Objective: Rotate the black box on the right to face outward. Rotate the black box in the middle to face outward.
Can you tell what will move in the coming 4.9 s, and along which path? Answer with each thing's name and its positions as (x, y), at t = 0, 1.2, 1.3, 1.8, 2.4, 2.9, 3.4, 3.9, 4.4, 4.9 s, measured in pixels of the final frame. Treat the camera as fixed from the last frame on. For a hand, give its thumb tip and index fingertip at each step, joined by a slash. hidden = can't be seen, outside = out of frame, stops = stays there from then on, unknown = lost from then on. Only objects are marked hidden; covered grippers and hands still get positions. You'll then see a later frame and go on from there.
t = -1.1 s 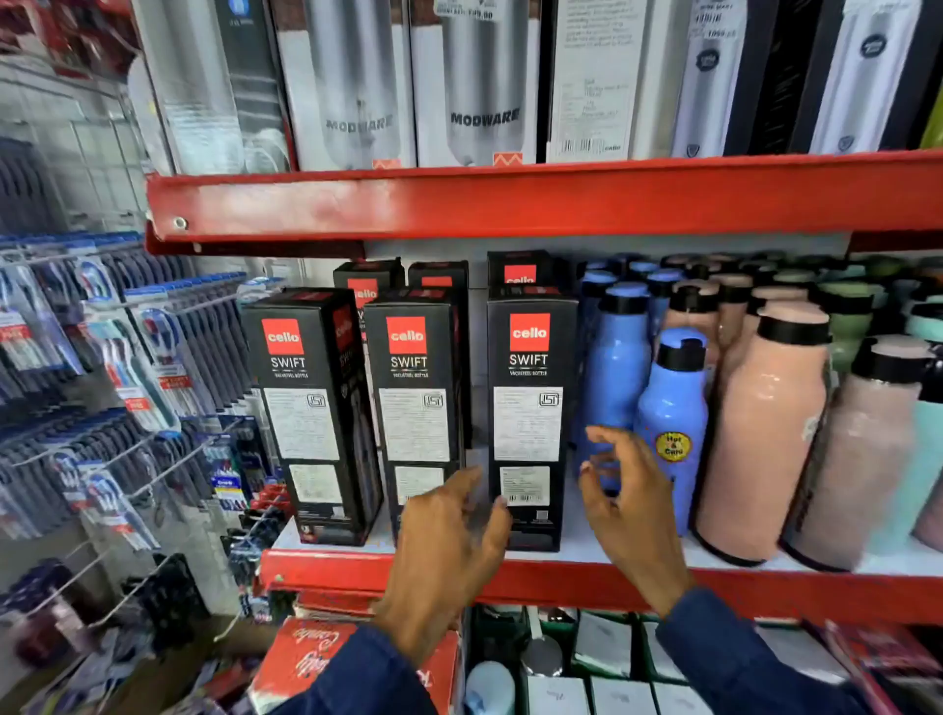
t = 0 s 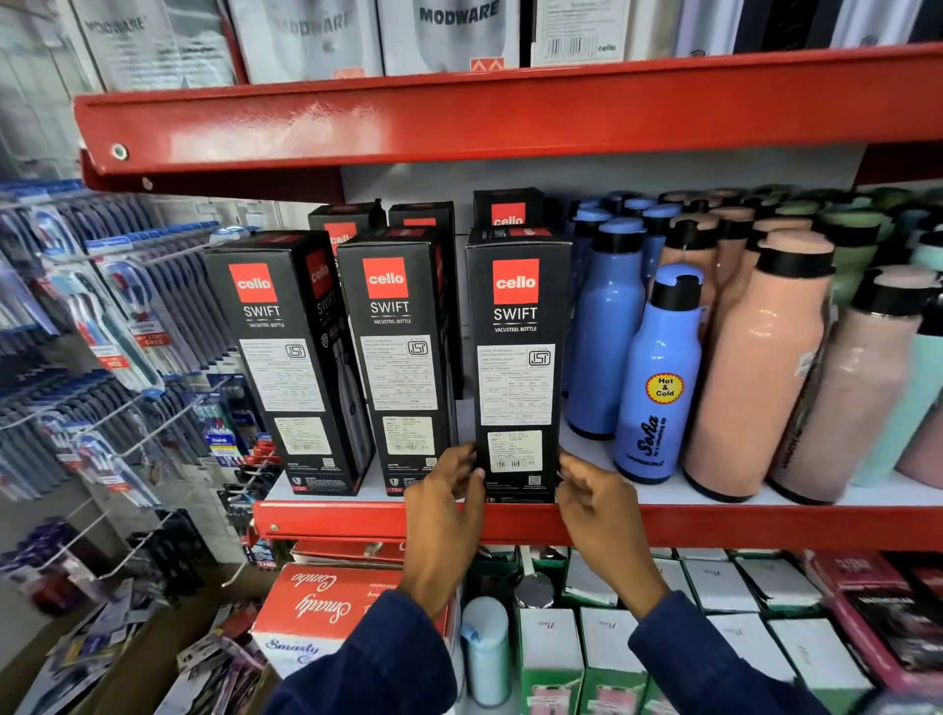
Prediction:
black Cello Swift bottle box: (517, 366) (537, 335) (539, 338) (537, 360) stops
black Cello Swift bottle box: (401, 364) (401, 364) (401, 364) (401, 364) (401, 364) (398, 362) (381, 329) (415, 351) (411, 363) (411, 363)
left hand: (479, 470)/(471, 439) (521, 436)/(485, 382) (515, 429)/(489, 386) (500, 445)/(493, 405) (477, 470)/(476, 437) (416, 430)/(364, 389) (412, 424)/(347, 357) (390, 411)/(381, 362) (372, 438)/(376, 401) (339, 436)/(266, 388)
right hand: (564, 486)/(551, 444) (557, 442)/(593, 403) (559, 437)/(591, 399) (549, 459)/(576, 432) (579, 464)/(594, 438) (455, 448)/(451, 395) (458, 416)/(456, 381) (442, 426)/(458, 393) (459, 441)/(458, 414) (353, 433)/(335, 384)

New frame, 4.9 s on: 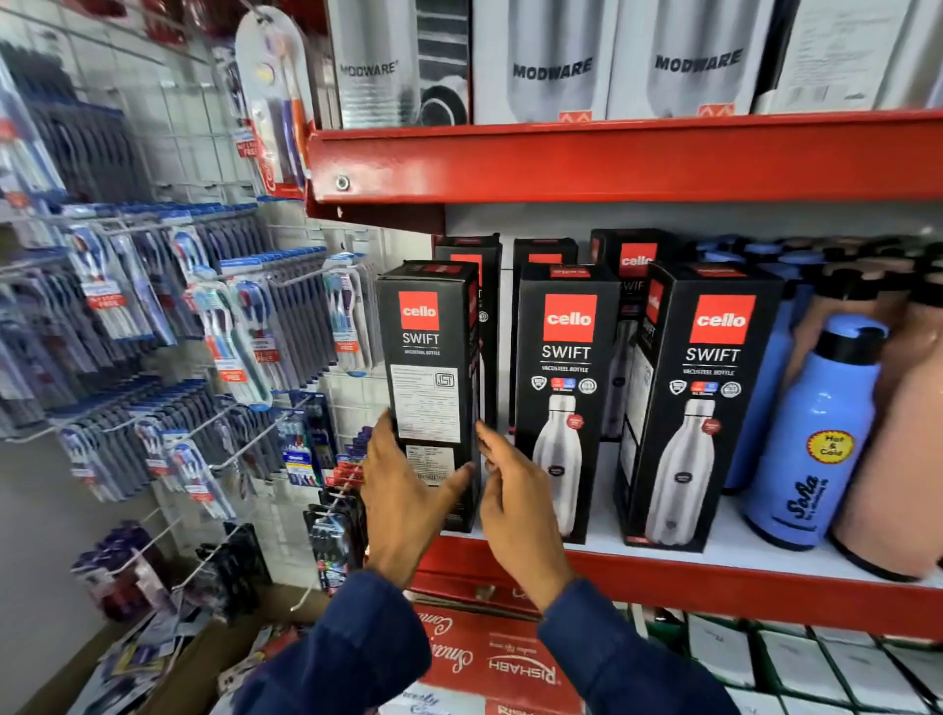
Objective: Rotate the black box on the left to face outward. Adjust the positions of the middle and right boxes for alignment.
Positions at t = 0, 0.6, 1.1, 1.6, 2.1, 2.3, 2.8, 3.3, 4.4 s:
black Cello Swift bottle box: (561, 401) (561, 401) (561, 401) (561, 401) (561, 401) (561, 401) (559, 400) (554, 405) (542, 405)
black Cello Swift bottle box: (432, 395) (418, 371) (441, 393) (427, 400) stops
left hand: (475, 469)/(399, 414) (394, 449)/(406, 391) (415, 483)/(417, 447) (405, 510)/(409, 474) (381, 506)/(372, 466) (445, 515)/(456, 500) (542, 515)/(513, 470) (532, 527)/(507, 486) (678, 542)/(637, 478)
right hand: (494, 468)/(477, 416) (453, 451)/(461, 427) (463, 488)/(467, 468) (463, 514)/(461, 489) (500, 532)/(495, 503) (570, 534)/(563, 524) (591, 531)/(598, 495) (598, 541)/(591, 514) (719, 539)/(726, 501)

